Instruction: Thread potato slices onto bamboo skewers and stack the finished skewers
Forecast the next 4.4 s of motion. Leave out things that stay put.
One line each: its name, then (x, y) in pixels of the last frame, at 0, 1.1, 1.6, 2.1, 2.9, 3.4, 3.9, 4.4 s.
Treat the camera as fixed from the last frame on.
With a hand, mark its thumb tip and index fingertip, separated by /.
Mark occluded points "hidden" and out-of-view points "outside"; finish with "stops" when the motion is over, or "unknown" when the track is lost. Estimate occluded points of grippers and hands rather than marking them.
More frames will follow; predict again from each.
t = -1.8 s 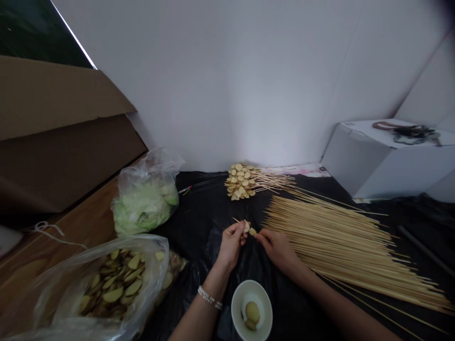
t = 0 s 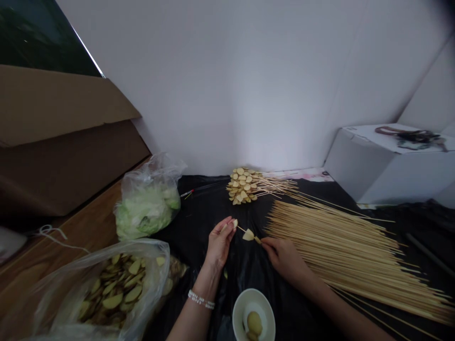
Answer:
left hand: (233, 224)/(230, 219) (231, 223)/(229, 220) (232, 223)/(231, 221) (233, 224)/(233, 222) (233, 223)/(234, 222) (232, 223)/(233, 223) (235, 224)/(236, 224) (238, 225)/(239, 225)

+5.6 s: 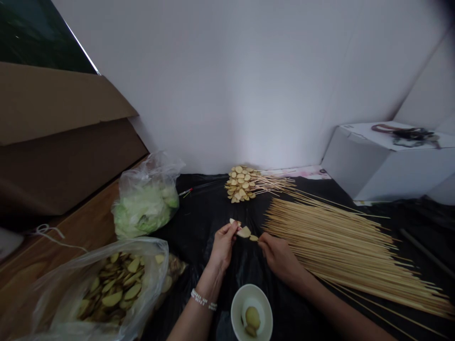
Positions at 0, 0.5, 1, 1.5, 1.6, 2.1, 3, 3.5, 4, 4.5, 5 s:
bamboo skewer with potato slices: (249, 235) (251, 234) (248, 233) (248, 234) (248, 233) (248, 232) (248, 233) (248, 232) (250, 227) (273, 193) (248, 173)
small potato slice: (235, 223) (236, 223) (233, 221) (233, 222) (233, 222) (232, 222) (234, 223) (234, 222) (239, 216) (265, 183) (240, 170)
left hand: (238, 223)/(241, 224) (239, 224)/(242, 226) (236, 222)/(238, 223) (236, 222)/(238, 224) (236, 222)/(238, 224) (236, 222)/(238, 223) (238, 223)/(241, 224) (239, 223)/(243, 224) (229, 219)/(240, 222) (236, 232)/(236, 220) (236, 231)/(236, 222)
right hand: (261, 242)/(261, 251) (266, 244)/(260, 250) (262, 241)/(262, 250) (262, 241)/(259, 248) (262, 242)/(259, 249) (263, 240)/(262, 247) (263, 241)/(262, 250) (261, 241)/(261, 248) (261, 237)/(262, 242) (282, 202)/(282, 206) (256, 172)/(254, 175)

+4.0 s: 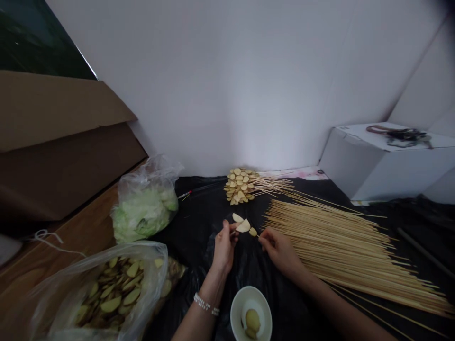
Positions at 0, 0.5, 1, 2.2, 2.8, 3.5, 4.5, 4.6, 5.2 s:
bamboo skewer with potato slices: (249, 229) (272, 195) (247, 175) hidden hidden hidden hidden hidden hidden
white paper cup: (251, 314) (251, 314) (251, 314) (251, 314) (251, 314) (224, 232) (251, 262) stops
small potato slice: (237, 218) (263, 185) (238, 173) hidden hidden hidden hidden hidden hidden
half-round potato slice: (252, 319) (252, 319) (252, 319) (252, 319) (252, 319) hidden (229, 233) (229, 231) (233, 226)
left hand: (228, 222)/(239, 224) (235, 234)/(235, 222) (235, 233)/(235, 224) (234, 226)/(233, 217) (235, 226)/(236, 220) (226, 225)/(230, 221) (221, 222)/(233, 214) (224, 224)/(233, 214) (236, 230)/(236, 216)
right hand: (260, 239)/(261, 244) (280, 203)/(280, 207) (255, 174)/(252, 177) (284, 235)/(280, 237) outside/(254, 272) (224, 235)/(215, 230) (284, 246)/(273, 235) (290, 231)/(283, 228) (297, 263)/(298, 267)

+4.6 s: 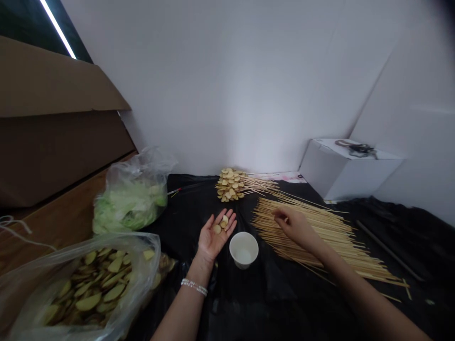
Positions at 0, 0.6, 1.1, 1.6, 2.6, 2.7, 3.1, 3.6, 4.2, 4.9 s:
bamboo skewer: hidden hidden hidden hidden (249, 220) (249, 220) (246, 227) (245, 230) (247, 226) (247, 222)
half-round potato slice: (223, 224) (227, 219) (229, 217) (229, 219) (222, 231) (227, 231) (227, 228) (230, 228) (229, 225) (230, 220)
left hand: (217, 217)/(226, 210) (229, 223)/(228, 211) (229, 220)/(232, 212) (227, 219)/(232, 213) (222, 216)/(232, 212) (222, 216)/(231, 211) (223, 220)/(228, 208) (231, 238)/(234, 211) (238, 229)/(237, 216) (228, 219)/(229, 214)
right hand: (278, 222)/(271, 220) (283, 251)/(284, 254) (290, 216)/(289, 220) (289, 220)/(286, 222) (257, 225)/(252, 221) (257, 225)/(251, 221) (252, 230)/(246, 228) (250, 233)/(246, 231) (253, 229)/(248, 228) (255, 227)/(247, 224)

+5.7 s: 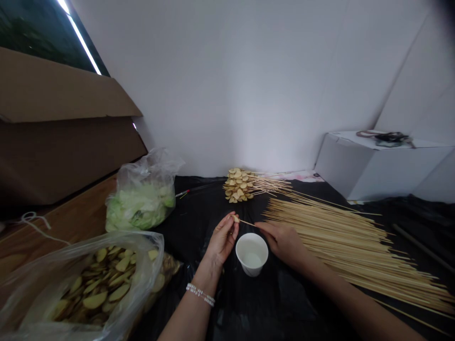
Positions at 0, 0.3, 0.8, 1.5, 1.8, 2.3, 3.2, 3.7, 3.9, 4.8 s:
left hand: (233, 219)/(233, 213) (234, 219)/(234, 214) (235, 219)/(234, 214) (236, 220)/(234, 212) (237, 220)/(234, 217) (238, 220)/(236, 213) (239, 220)/(237, 216) (238, 219)/(236, 217) (239, 220)/(236, 218) (243, 222)/(241, 220)
right hand: (264, 231)/(254, 226) (264, 230)/(254, 225) (264, 231)/(254, 226) (265, 231)/(255, 225) (265, 230)/(255, 225) (264, 232)/(254, 226) (264, 234)/(255, 229) (263, 230)/(259, 229) (264, 230)/(264, 237) (263, 231)/(265, 237)

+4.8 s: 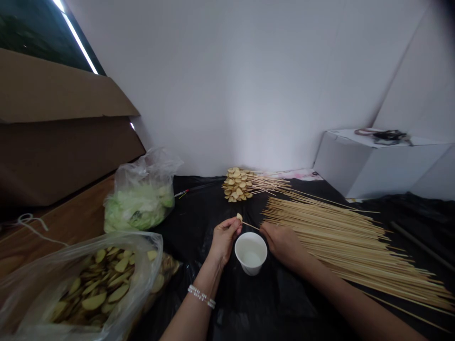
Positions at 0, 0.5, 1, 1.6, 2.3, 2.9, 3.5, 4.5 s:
half-round potato slice: (239, 218) (232, 213) (235, 215) (237, 216) (239, 217) (236, 215) (234, 214) (248, 221)
left hand: (242, 221)/(240, 219) (235, 218)/(230, 214) (237, 219)/(234, 215) (240, 221)/(237, 217) (242, 221)/(239, 218) (239, 220)/(236, 218) (238, 220)/(236, 218) (248, 224)/(248, 224)

